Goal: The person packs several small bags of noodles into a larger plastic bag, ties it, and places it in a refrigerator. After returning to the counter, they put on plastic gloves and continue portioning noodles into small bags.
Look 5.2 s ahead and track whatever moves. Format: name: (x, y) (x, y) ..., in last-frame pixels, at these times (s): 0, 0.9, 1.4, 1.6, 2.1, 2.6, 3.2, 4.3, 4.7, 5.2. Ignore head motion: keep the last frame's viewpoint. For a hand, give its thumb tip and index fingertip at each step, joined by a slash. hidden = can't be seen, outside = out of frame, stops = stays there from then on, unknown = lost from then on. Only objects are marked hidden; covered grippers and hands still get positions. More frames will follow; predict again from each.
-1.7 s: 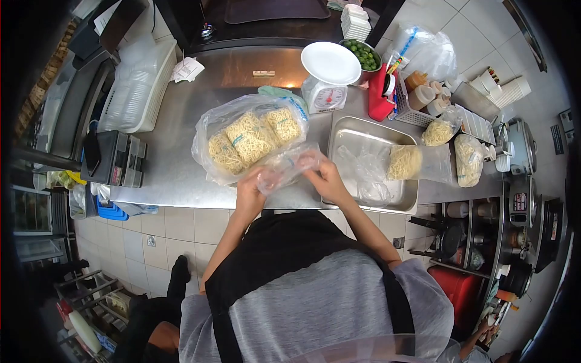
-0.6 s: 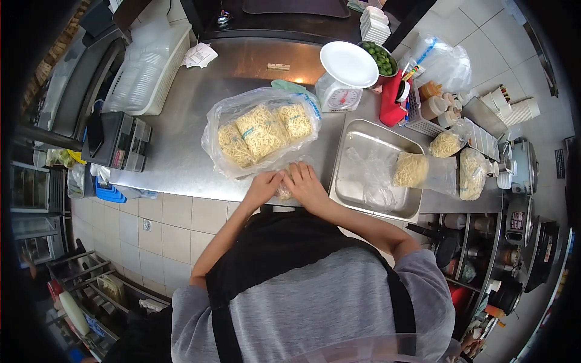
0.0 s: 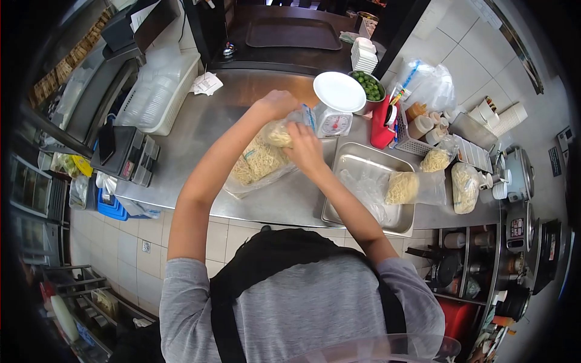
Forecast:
small bag of noodles: (437, 159) (437, 159) (440, 163) (457, 156) (372, 168) (300, 202) (292, 199) (291, 192) (284, 194) (251, 142)
left hand: (283, 112)/(296, 110) (272, 149)/(291, 133) (249, 176)/(257, 163) (249, 175)/(258, 163) (337, 188)/(354, 156) (285, 207)/(274, 203) (285, 197)/(288, 184) (278, 192)/(283, 198) (249, 186)/(243, 165) (216, 149)/(220, 157)
right hand: (285, 150)/(291, 124) (341, 128)/(337, 120) (449, 149)/(452, 150) (481, 141)/(478, 142) (398, 164)/(398, 160) (331, 188)/(329, 183) (299, 189)/(297, 183) (291, 205)/(284, 191) (288, 194)/(279, 187) (255, 148)/(252, 136)

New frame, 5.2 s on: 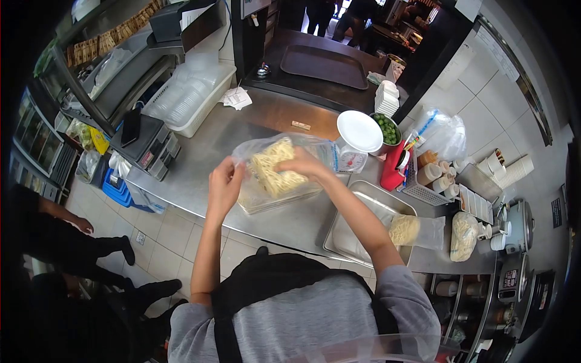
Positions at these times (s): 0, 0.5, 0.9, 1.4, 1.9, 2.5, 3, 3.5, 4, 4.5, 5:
large clear plastic bag of noodle packs: (277, 174) (276, 171) (280, 165) (279, 180) (278, 193) (273, 195) (268, 192) (273, 198) (269, 196) (276, 194) (277, 194)
left hand: (242, 162)/(243, 171) (235, 144)/(244, 145) (236, 114)/(240, 118) (314, 65)/(317, 56) (283, 158)/(285, 141) (284, 142)/(281, 161) (276, 136)/(264, 142) (273, 179)/(286, 174) (280, 175)/(279, 174) (278, 176)/(277, 170) (275, 186)/(278, 177)
right hand: (276, 169)/(275, 158) (273, 168)/(276, 150) (318, 139)/(336, 132) (277, 143)/(275, 109) (292, 133)/(298, 122) (286, 168)/(275, 159) (291, 204)/(293, 209) (323, 162)/(314, 174) (291, 170)/(295, 149) (276, 180)/(282, 179) (283, 183)/(284, 180)

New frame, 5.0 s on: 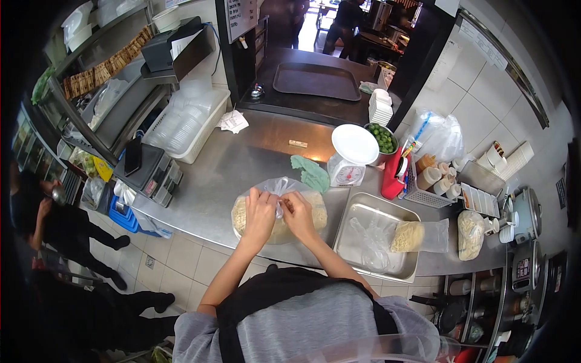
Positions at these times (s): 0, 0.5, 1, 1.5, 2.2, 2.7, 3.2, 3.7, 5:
large clear plastic bag of noodle packs: (279, 214) (276, 212) (278, 216) (265, 220) (220, 266) (121, 284) (97, 237) (55, 238) (34, 232)
left hand: (276, 207)/(277, 198) (271, 197)/(269, 201) (282, 182)/(274, 184) (244, 252)/(233, 241) (224, 311)/(217, 307) (127, 319)/(124, 319) (79, 277)/(78, 276) (58, 242)/(51, 241) (35, 231)/(35, 231)
right hand: (282, 204)/(284, 200) (278, 211)/(282, 206) (275, 217)/(280, 216) (268, 230)/(275, 202) (232, 260)/(228, 258) (125, 278)/(123, 275) (97, 234)/(97, 232) (58, 241)/(57, 238) (26, 222)/(26, 222)

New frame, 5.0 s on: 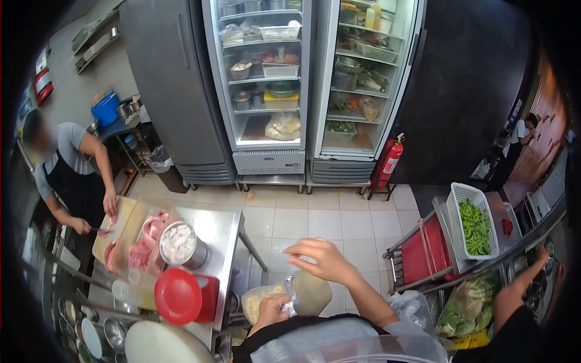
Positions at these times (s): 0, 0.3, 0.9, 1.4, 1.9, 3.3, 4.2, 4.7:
large clear plastic bag of noodle packs: (289, 299) (283, 197) (252, 123) (228, 106) (196, 96) (200, 102) (240, 113) hidden
glass refrigerator door: (263, 73) (263, 73) (263, 73) (263, 73) (262, 84) (245, 95) (312, 97) (311, 115)
left hand: (294, 309)/(292, 305) (288, 228)/(287, 223) (256, 152)/(256, 150) (232, 133)/(230, 132) (197, 120)/(196, 119) (197, 126)/(195, 127) (240, 124)/(242, 125) (256, 117)/(259, 120)
right hand: (293, 259)/(291, 253) (291, 184)/(293, 180) (335, 213)/(336, 216) (215, 59)/(213, 54) (206, 50)/(207, 47) (202, 54)/(201, 53) (238, 61)/(271, 66) (263, 69)/(271, 76)

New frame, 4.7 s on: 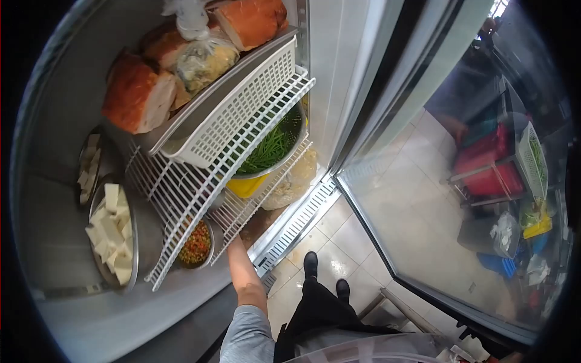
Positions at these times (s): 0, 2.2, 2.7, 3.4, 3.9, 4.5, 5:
glass refrigerator door: (454, 191) hidden (330, 289) (433, 189) hidden hidden hidden

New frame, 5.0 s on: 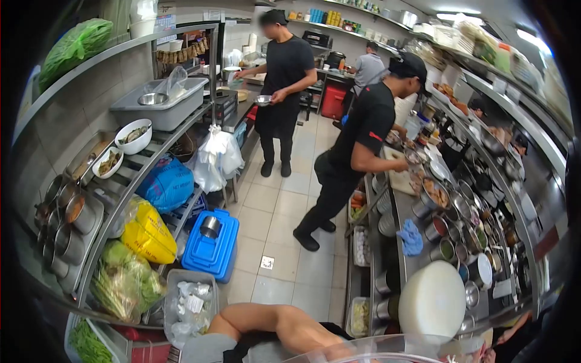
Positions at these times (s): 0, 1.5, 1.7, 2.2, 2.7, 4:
left hand: (332, 349)/outside (307, 70)/(315, 75) (313, 67)/(318, 71) (333, 65)/(337, 69) (329, 68)/(331, 71) (277, 69)/(272, 70)
right hand: (323, 326)/(322, 330) (302, 145)/(301, 147) (312, 138)/(312, 141) (336, 155)/(335, 158) (339, 131)/(338, 133) (275, 69)/(272, 70)

